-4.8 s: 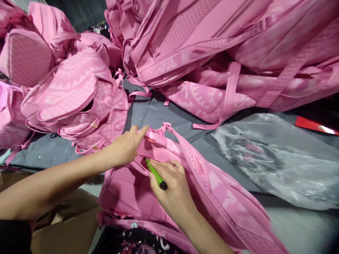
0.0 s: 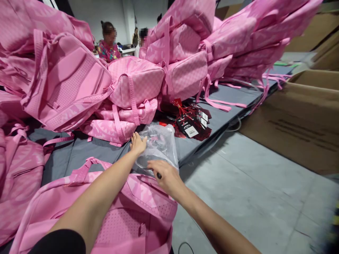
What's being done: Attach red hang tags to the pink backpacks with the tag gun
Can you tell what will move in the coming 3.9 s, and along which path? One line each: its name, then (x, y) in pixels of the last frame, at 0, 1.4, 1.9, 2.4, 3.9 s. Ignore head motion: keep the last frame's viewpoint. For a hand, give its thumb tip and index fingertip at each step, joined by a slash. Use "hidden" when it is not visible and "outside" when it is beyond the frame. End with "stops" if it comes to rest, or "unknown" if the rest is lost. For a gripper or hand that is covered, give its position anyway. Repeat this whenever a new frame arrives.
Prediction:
pink patterned backpack: (95, 215) outside (83, 253) (94, 242) outside
green pen-shaped tool: (158, 175) (86, 210) (77, 219) (97, 192) (44, 227)
small black tag: hidden (63, 220) (57, 228) hidden hidden
left hand: (146, 138)/(137, 134) (46, 251)/(46, 242) outside outside/(24, 236) outside/(27, 237)
right hand: (154, 170)/(148, 170) (76, 205)/(70, 212) (69, 214)/(66, 225) (75, 222)/(79, 223) (33, 240)/(34, 245)

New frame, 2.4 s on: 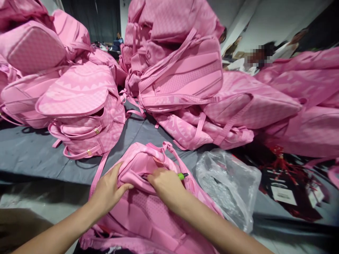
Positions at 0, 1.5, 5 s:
pink patterned backpack: (151, 205) (141, 206) hidden
green pen-shaped tool: (179, 176) (144, 171) hidden
right hand: (154, 182)/(153, 185) (135, 172)/(135, 176) unknown

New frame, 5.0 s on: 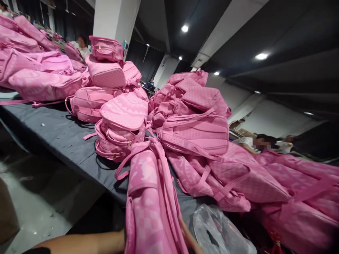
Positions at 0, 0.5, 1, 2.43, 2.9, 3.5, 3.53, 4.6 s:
pink patterned backpack: hidden (211, 80) (128, 104) (142, 102) stops
pink patterned backpack: (193, 135) (193, 135) (193, 135) (175, 189) (160, 211) (170, 217) stops
green pen-shaped tool: hidden hidden hidden hidden outside (191, 242) (191, 244) outside

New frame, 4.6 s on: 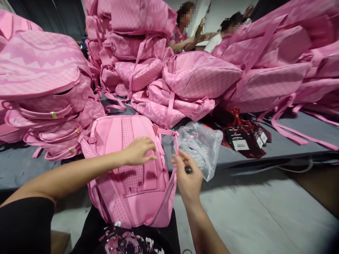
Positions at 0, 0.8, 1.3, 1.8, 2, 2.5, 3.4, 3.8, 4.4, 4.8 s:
pink patterned backpack: (130, 169) (130, 161) (128, 152) (124, 150) (124, 150) (125, 148) (126, 148) (127, 156) (128, 166) (115, 193)
green pen-shaped tool: (188, 169) (174, 154) (172, 151) (167, 148) (167, 148) (170, 152) (168, 150) (169, 155) (173, 168) (178, 186)
left hand: (157, 159)/(156, 153) (153, 151)/(150, 141) (151, 150)/(147, 149) (149, 146)/(147, 151) (149, 146)/(148, 150) (151, 148)/(147, 151) (151, 147)/(148, 150) (153, 149)/(150, 149) (149, 149)/(146, 140) (144, 165)/(136, 160)
right hand: (175, 159)/(176, 154) (164, 150)/(166, 150) (162, 149)/(160, 152) (155, 147)/(156, 150) (155, 147)/(156, 150) stops

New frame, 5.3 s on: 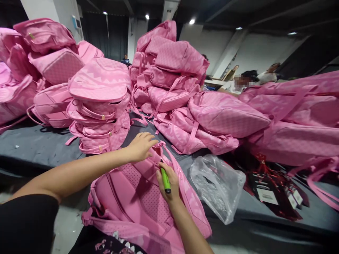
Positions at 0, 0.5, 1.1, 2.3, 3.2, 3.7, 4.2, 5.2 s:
pink patterned backpack: (148, 198) (150, 198) (149, 194) (148, 190) (144, 187) stops
green pen-shaped tool: (165, 179) (165, 189) (162, 163) (160, 168) (157, 168) (159, 170) stops
left hand: (149, 155)/(156, 144) (150, 168)/(162, 143) (149, 161)/(154, 144) (149, 159)/(151, 146) (148, 155)/(150, 147) stops
right hand: (160, 173)/(159, 166) (157, 179)/(156, 172) (155, 165)/(162, 153) (154, 165)/(154, 165) stops

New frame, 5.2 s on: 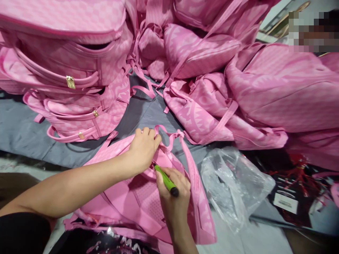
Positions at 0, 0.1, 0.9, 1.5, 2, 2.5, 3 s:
pink patterned backpack: (142, 196) (142, 196) (148, 228) (148, 218) (146, 206) (143, 204) (141, 201)
green pen-shaped tool: (166, 181) (164, 178) (146, 206) (133, 199) (126, 184) (118, 176) (119, 177)
left hand: (150, 147)/(155, 139) (150, 148)/(155, 139) (120, 176)/(141, 135) (104, 162)/(112, 132) (106, 157)/(114, 131) stops
right hand: (157, 171)/(157, 168) (157, 172)/(157, 168) (135, 198)/(135, 195) (122, 196)/(121, 189) (118, 184)/(116, 176) (113, 175)/(109, 167) (111, 174)/(108, 164)

